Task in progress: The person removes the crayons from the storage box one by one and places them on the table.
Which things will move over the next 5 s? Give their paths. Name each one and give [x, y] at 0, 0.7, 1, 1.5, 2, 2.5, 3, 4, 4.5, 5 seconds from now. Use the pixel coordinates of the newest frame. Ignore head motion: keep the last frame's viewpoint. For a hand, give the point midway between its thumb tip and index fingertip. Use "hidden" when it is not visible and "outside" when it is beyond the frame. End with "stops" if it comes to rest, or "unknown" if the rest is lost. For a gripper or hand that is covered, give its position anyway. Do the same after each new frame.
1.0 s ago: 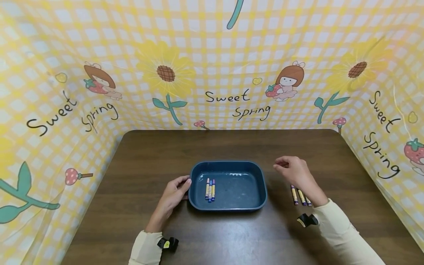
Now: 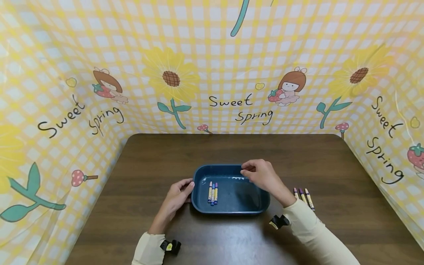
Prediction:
purple crayon: [216, 193] [216, 193] [216, 193] [216, 193] [216, 193] [217, 191] [220, 192] [245, 176] [267, 172] [291, 178]
right hand: [234, 170] [205, 178] [204, 182] [208, 185] [208, 190] [215, 193] [214, 192] [236, 172] [257, 166] [281, 172]

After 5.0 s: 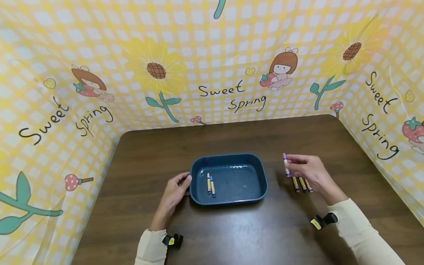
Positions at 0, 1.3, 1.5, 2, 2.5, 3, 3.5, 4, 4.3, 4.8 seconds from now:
purple crayon: [287, 165] [314, 181] stops
right hand: [276, 160] [304, 179] [303, 179] [302, 178] [303, 178] [299, 162] [288, 157] [284, 155] [283, 155] [279, 156]

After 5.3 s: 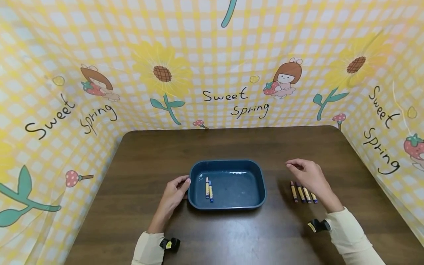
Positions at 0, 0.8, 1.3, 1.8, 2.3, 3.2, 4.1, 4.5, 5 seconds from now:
right hand: [277, 164] [264, 163] [259, 163] [253, 164] [245, 165] [224, 167] [203, 177] [202, 181] [204, 187]

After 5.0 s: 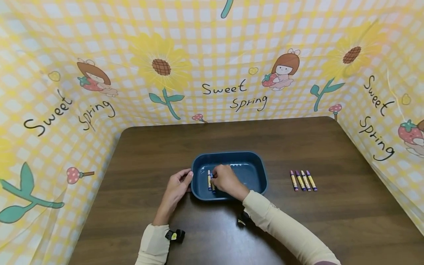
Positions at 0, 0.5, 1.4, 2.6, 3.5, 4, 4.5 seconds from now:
blue crayon: [213, 183] [213, 182] [214, 182] [236, 164] [266, 158] [278, 159] [293, 160]
right hand: [206, 180] [207, 179] [210, 181] [225, 159] [256, 153] [268, 153] [282, 154]

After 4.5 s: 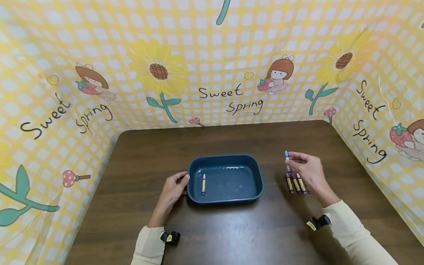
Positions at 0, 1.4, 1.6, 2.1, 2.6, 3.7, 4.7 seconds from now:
blue crayon: [288, 163] [311, 174] [312, 177] [312, 181] stops
right hand: [277, 156] [301, 168] [301, 171] [302, 176] [301, 177] [289, 160] [253, 151]

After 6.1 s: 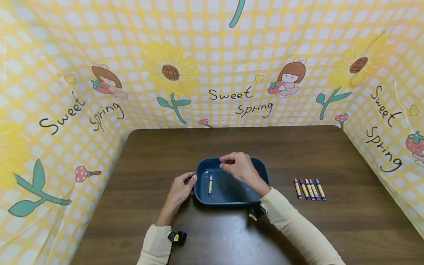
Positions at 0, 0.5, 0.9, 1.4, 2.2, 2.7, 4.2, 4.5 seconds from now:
pale pink crayon: [210, 185] [210, 185] [210, 185] [210, 185] [210, 184] [209, 186] [232, 173] [243, 169]
right hand: [213, 163] [203, 171] [202, 176] [201, 181] [203, 185] [204, 184] [224, 170] [234, 166]

